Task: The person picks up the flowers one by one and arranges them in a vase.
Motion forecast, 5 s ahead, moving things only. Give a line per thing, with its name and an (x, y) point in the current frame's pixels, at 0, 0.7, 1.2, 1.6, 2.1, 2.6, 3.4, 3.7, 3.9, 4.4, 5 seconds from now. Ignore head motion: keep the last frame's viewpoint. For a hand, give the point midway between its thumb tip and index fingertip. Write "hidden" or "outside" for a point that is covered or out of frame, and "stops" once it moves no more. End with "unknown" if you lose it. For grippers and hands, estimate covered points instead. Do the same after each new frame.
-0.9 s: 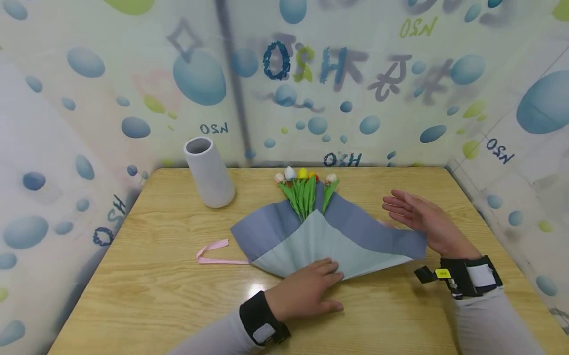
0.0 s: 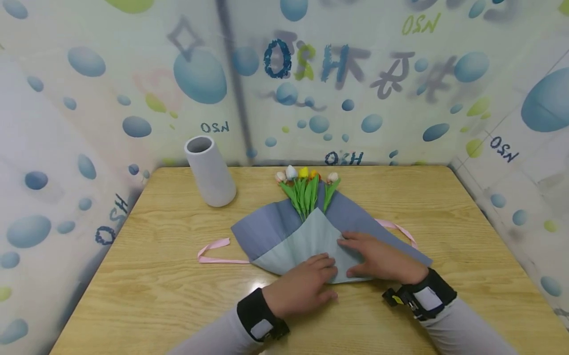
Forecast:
blue wrapping paper: (321, 247) (321, 248) (320, 247) (320, 241) (318, 236) (319, 235) (320, 236) (320, 241) (321, 248) stops
left hand: (331, 283) (298, 266) (296, 262) (296, 256) (295, 248) (291, 235) (292, 236) (291, 254) (290, 261) (288, 262) (288, 254)
right hand: (338, 258) (336, 261) (334, 258) (332, 250) (329, 240) (335, 223) (348, 225) (347, 247) (350, 255) (346, 256) (344, 247)

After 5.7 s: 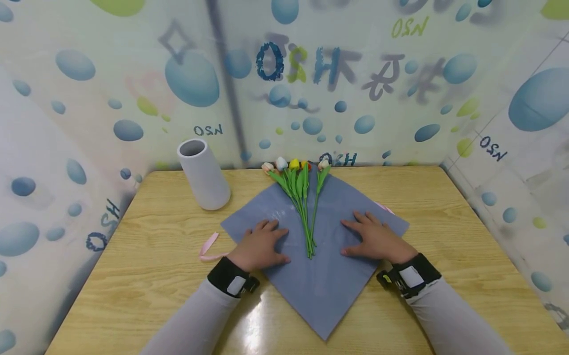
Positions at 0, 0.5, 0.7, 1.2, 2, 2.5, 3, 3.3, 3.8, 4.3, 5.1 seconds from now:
left hand: (284, 245) (284, 241) (284, 242) (284, 241) (283, 241) (266, 205) (199, 174) (192, 174) (194, 177) stops

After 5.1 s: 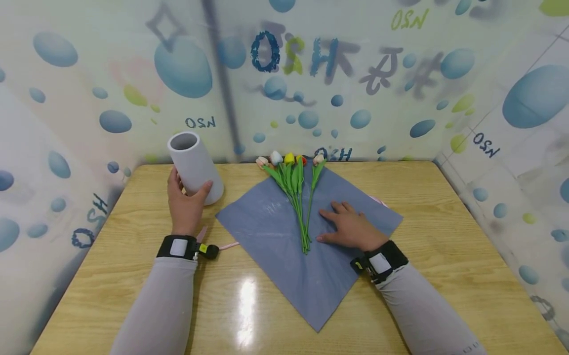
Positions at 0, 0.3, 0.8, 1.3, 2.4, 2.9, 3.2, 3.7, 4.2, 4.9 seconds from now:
blue wrapping paper: (310, 234) (310, 234) (314, 235) hidden (333, 239) (339, 239) (343, 240) (349, 240) (353, 240) (355, 240)
white ceramic vase: (196, 171) (196, 171) (196, 174) (196, 181) (210, 197) (218, 201) (228, 206) (238, 212) (247, 219) (251, 222)
pale pink tulip: (315, 178) (315, 179) (318, 180) hidden (328, 183) (335, 182) (338, 182) (343, 183) stops
bunch of multicolored tulips: (291, 178) (291, 179) (294, 180) hidden (310, 183) (316, 182) (319, 182) (325, 183) stops
pink ribbon: (226, 246) (226, 246) (226, 246) (226, 246) (226, 246) (226, 246) (226, 246) (237, 253) (238, 261) (236, 267)
left hand: (190, 172) (189, 174) (188, 177) (187, 185) (201, 201) (208, 206) (218, 211) (228, 216) (237, 223) (240, 227)

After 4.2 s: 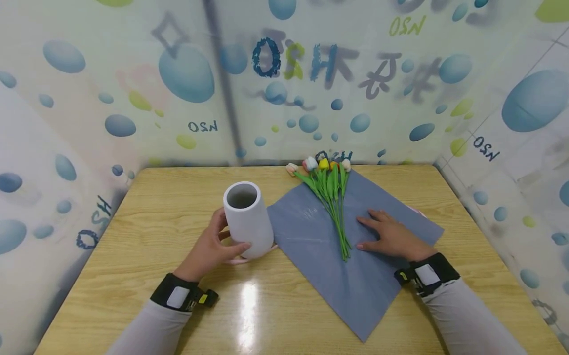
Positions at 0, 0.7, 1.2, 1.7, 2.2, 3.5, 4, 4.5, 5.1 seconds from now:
right hand: (353, 233) (354, 232) (355, 204) (336, 185) (340, 187) (338, 204) (338, 202) (338, 200) (340, 194)

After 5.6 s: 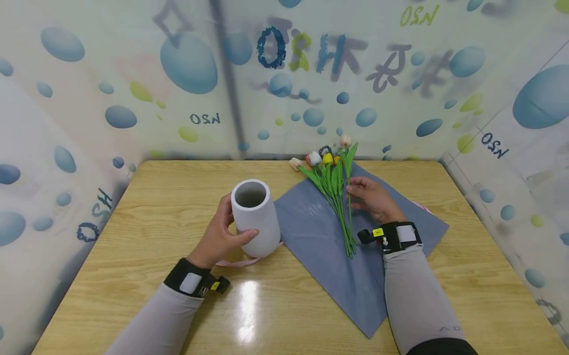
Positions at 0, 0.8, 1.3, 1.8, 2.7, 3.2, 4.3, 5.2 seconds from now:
pale pink tulip: (348, 168) (353, 159) (357, 155) (356, 153) (356, 147) (352, 138) (338, 123) (323, 118)
right hand: (342, 185) (344, 178) (347, 172) (344, 173) (343, 163) (337, 151) (322, 135) (306, 134)

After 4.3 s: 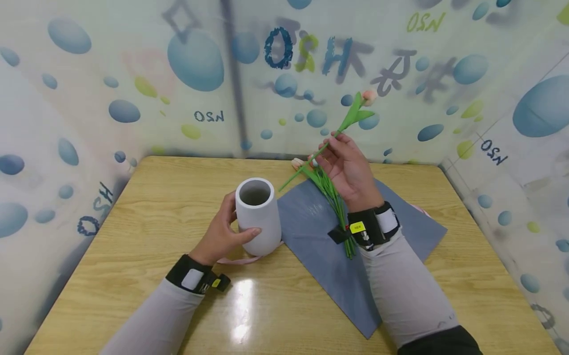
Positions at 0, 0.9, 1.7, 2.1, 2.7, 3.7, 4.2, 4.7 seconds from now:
pale pink tulip: (345, 125) (331, 120) (311, 118) (297, 120) (281, 128) (264, 150) (262, 155) (255, 177)
right hand: (328, 137) (312, 135) (291, 139) (278, 147) (265, 157) (257, 177) stops

